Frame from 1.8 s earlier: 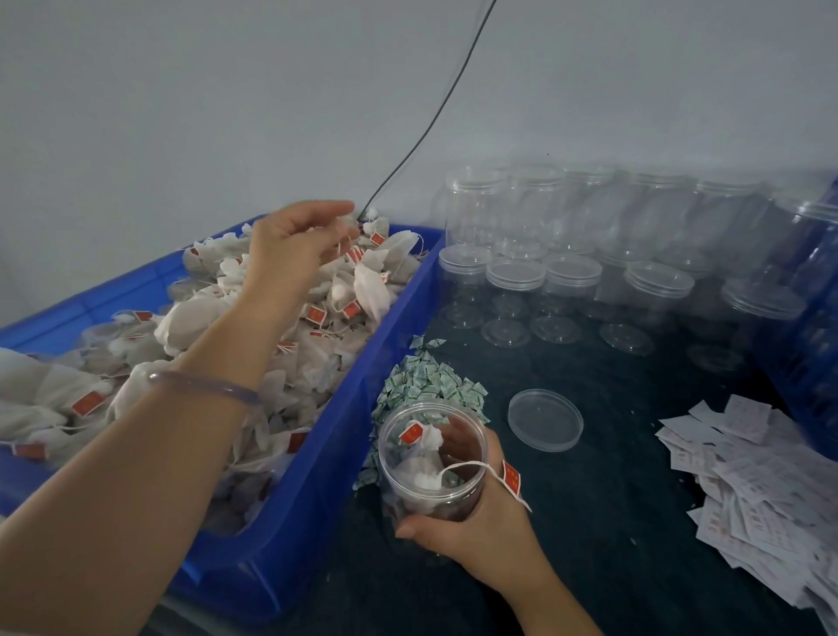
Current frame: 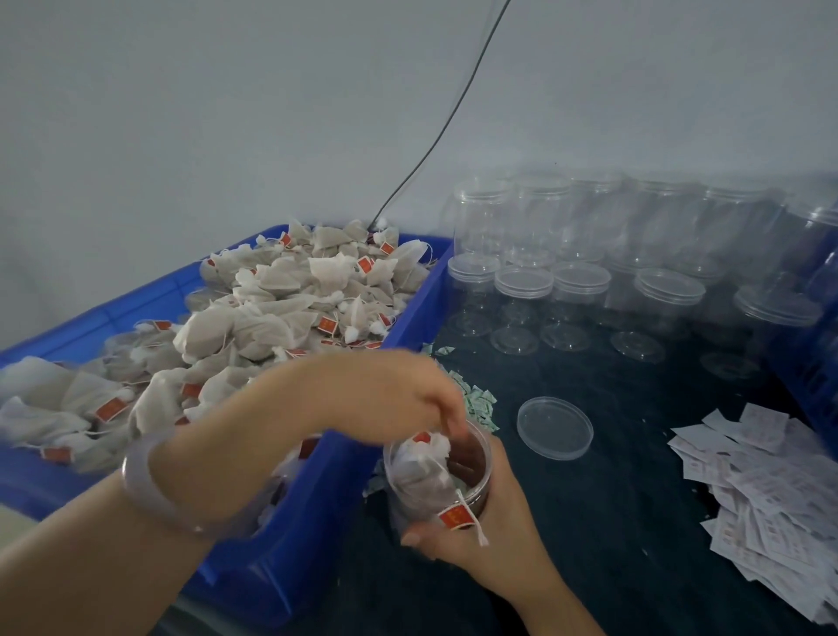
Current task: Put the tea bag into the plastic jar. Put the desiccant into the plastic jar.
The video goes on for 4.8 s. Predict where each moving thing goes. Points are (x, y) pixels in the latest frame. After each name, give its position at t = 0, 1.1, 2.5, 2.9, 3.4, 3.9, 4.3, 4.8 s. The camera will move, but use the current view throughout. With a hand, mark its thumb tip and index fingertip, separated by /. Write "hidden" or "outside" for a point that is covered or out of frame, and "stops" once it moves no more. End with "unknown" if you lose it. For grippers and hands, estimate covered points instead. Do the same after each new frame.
white tea bag with red tag: hidden (471, 450) (578, 446) (603, 463) (602, 461) (619, 478) (594, 461) (602, 465)
clear plastic jar: (436, 488) (432, 494) (569, 473) (594, 484) (593, 485) (605, 494) (585, 482) (594, 492)
left hand: (436, 404)/(463, 435) (452, 417)/(470, 420) (500, 283)/(525, 286) (476, 418)/(468, 424) (472, 396)/(473, 402) (634, 437)/(614, 453) (573, 451)/(572, 428) (571, 478)/(592, 463)
right hand: (400, 538)/(441, 424) (400, 533)/(439, 430) (522, 518)/(575, 422) (557, 533)/(599, 435) (557, 526)/(595, 435) (555, 510)/(597, 433) (545, 523)/(600, 438) (707, 470)/(731, 440)

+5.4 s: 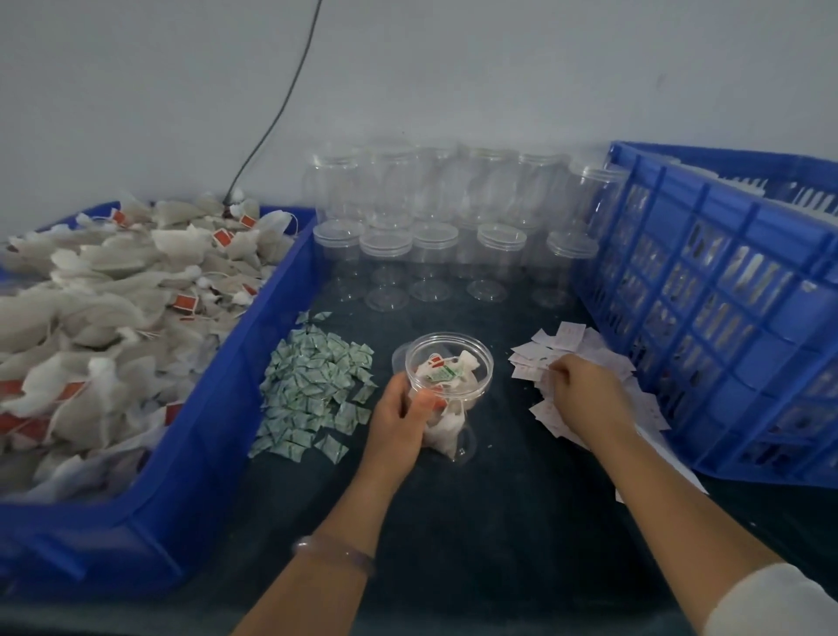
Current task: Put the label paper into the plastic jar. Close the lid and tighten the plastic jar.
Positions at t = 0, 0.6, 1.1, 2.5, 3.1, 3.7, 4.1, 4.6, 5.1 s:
clear round plastic lid: (416, 361) (416, 361) (416, 361) (416, 361) (416, 361) (417, 359) (435, 344) (457, 333) (436, 354)
white label paper: hidden hidden hidden (520, 322) (463, 383) (452, 391) (454, 388) (454, 390) (456, 410)
left hand: (426, 389)/(437, 374) (439, 390)/(443, 361) (460, 434)/(447, 365) (461, 434)/(447, 371) (470, 429)/(449, 369) (458, 438)/(436, 369) (457, 431)/(436, 367) stops
right hand: (560, 366)/(555, 374) (543, 377)/(539, 380) (542, 380)/(539, 383) (517, 318)/(512, 307) (450, 332)/(443, 330) (452, 368)/(460, 340) (457, 351)/(461, 329) (436, 354)/(465, 335) (411, 391)/(391, 348)

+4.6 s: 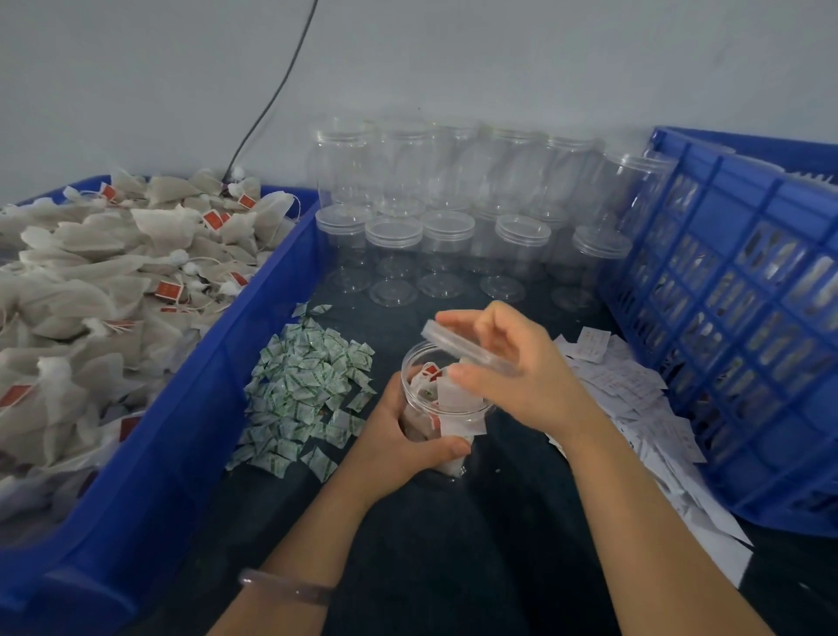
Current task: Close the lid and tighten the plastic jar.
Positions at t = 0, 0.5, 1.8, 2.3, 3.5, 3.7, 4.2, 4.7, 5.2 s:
clear round plastic lid: (467, 348) (441, 369) (441, 370) (443, 370) (443, 370) (442, 370) (433, 372) (419, 365) (440, 371)
white label paper: (461, 409) (461, 432) hidden (461, 431) (460, 430) (460, 430) hidden hidden hidden
left hand: (465, 453)/(442, 385) (464, 457)/(441, 383) (472, 448)/(443, 381) (471, 448)/(442, 375) (470, 447)/(444, 391) (469, 446)/(442, 388) (472, 456)/(446, 397) (459, 437)/(444, 399) (471, 453)/(449, 377)
right hand: (441, 372)/(477, 352) (410, 413)/(389, 361) (405, 405)/(390, 356) (409, 411)/(381, 365) (405, 389)/(386, 352) (404, 393)/(377, 359) (389, 387)/(382, 350) (385, 365)/(403, 333) (394, 399)/(419, 331)

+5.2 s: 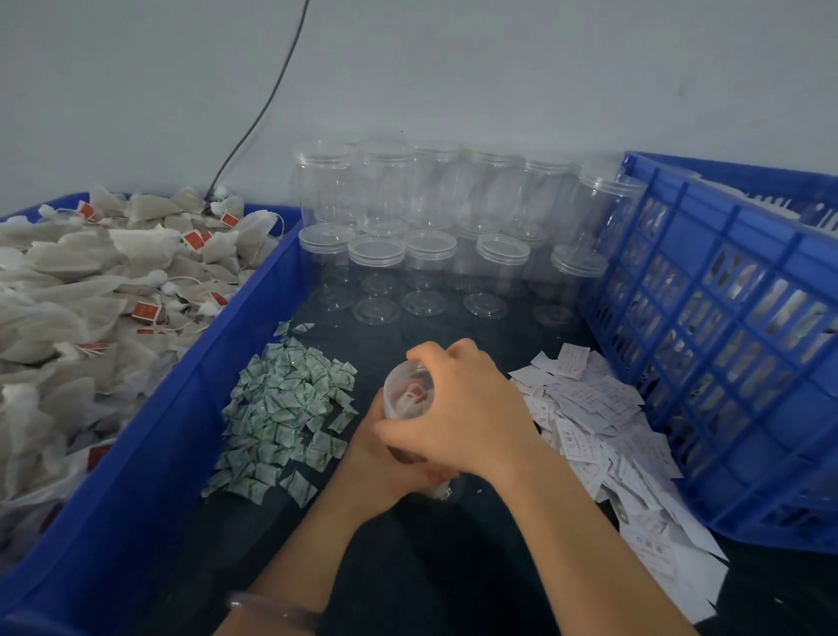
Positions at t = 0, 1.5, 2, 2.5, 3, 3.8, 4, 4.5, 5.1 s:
clear plastic jar: (419, 433) (423, 430) (421, 430) (420, 427) (417, 422) (419, 419) (418, 420) (417, 419) (430, 417)
left hand: (452, 474)/(430, 397) (447, 462)/(427, 396) (448, 462)/(431, 392) (453, 472)/(425, 398) (441, 466)/(424, 398) (442, 456)/(427, 391) (442, 457)/(427, 392) (457, 451)/(428, 391) (455, 425)/(451, 389)
right hand: (374, 421)/(400, 351) (398, 435)/(406, 374) (375, 434)/(383, 352) (367, 428)/(383, 351) (374, 405)/(387, 349) (378, 399)/(396, 346) (372, 398)/(397, 347) (373, 396)/(396, 344) (379, 431)/(412, 365)

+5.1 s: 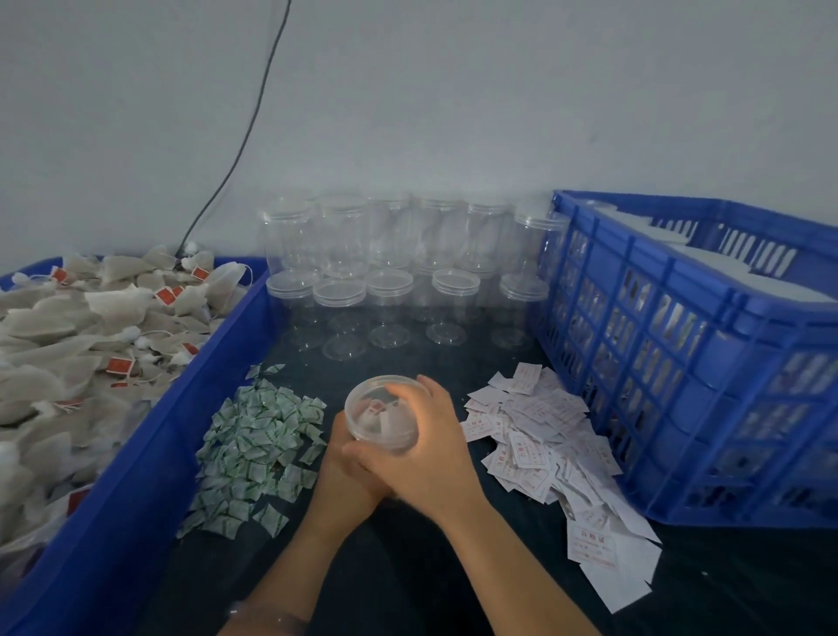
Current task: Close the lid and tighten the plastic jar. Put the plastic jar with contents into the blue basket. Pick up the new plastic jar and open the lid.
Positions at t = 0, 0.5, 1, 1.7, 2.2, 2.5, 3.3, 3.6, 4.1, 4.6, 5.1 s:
clear plastic jar: (386, 438) (533, 321) (729, 93) (700, 157) (653, 205) (647, 227) (636, 225) (635, 222) (635, 222) (635, 222) hidden
clear round plastic lid: (386, 408) (530, 284) (740, 26) (712, 126) (656, 186) (647, 210) (638, 207) stops
white label paper: (397, 422) (543, 301) hidden hidden hidden hidden hidden hidden hidden hidden hidden
left hand: (412, 444)/(407, 412) (571, 339)/(519, 276) (707, 130)/(678, 71) (697, 170)/(699, 105) (650, 210)/(645, 170) (637, 198)/(630, 210) (580, 172)/(592, 160) (516, 188)/(515, 172) (413, 275)/(409, 252) (348, 306)/(322, 282) (320, 245)/(251, 231)
right hand: (340, 454)/(369, 392) (482, 320)/(559, 243) (682, 47)/outside (682, 148)/(716, 109) (644, 206)/(659, 176) (634, 232)/(641, 222) (643, 224)/(640, 206) (595, 165)/(579, 154) (455, 226)/(457, 222) (358, 325)/(369, 309) (347, 278)/(354, 271)

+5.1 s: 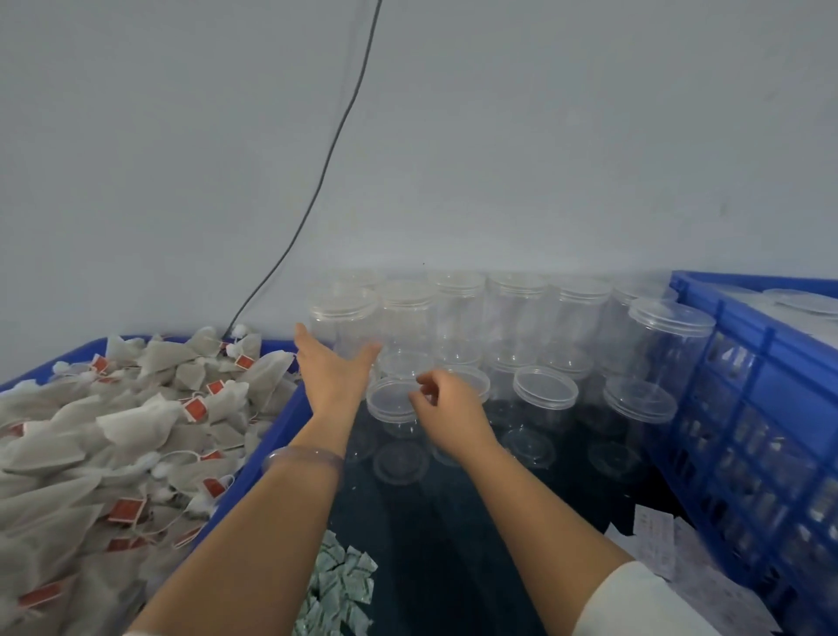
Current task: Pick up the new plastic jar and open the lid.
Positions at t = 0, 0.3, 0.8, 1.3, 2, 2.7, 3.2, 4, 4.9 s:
clear plastic jar: (346, 341) (345, 346) (470, 579) (491, 605) (489, 611) (490, 610) (508, 620) (492, 614) (489, 612)
clear round plastic lid: (344, 307) (342, 308) (485, 528) (505, 549) (504, 557) (513, 569) (530, 577) (511, 579) (505, 564)
left hand: (378, 343)/(300, 324) (382, 354)/(309, 329) outside/(424, 527) outside/(432, 525) outside/(438, 528) outside/(463, 541) outside/(470, 536) outside/(468, 546) outside/(463, 542)
right hand: (409, 388)/(417, 374) (373, 363)/(399, 344) (456, 578)/(473, 518) (463, 560)/(507, 518) (466, 602)/(529, 511) (473, 619)/(516, 525) (492, 601)/(528, 522) outside/(528, 513) (492, 615)/(541, 509)

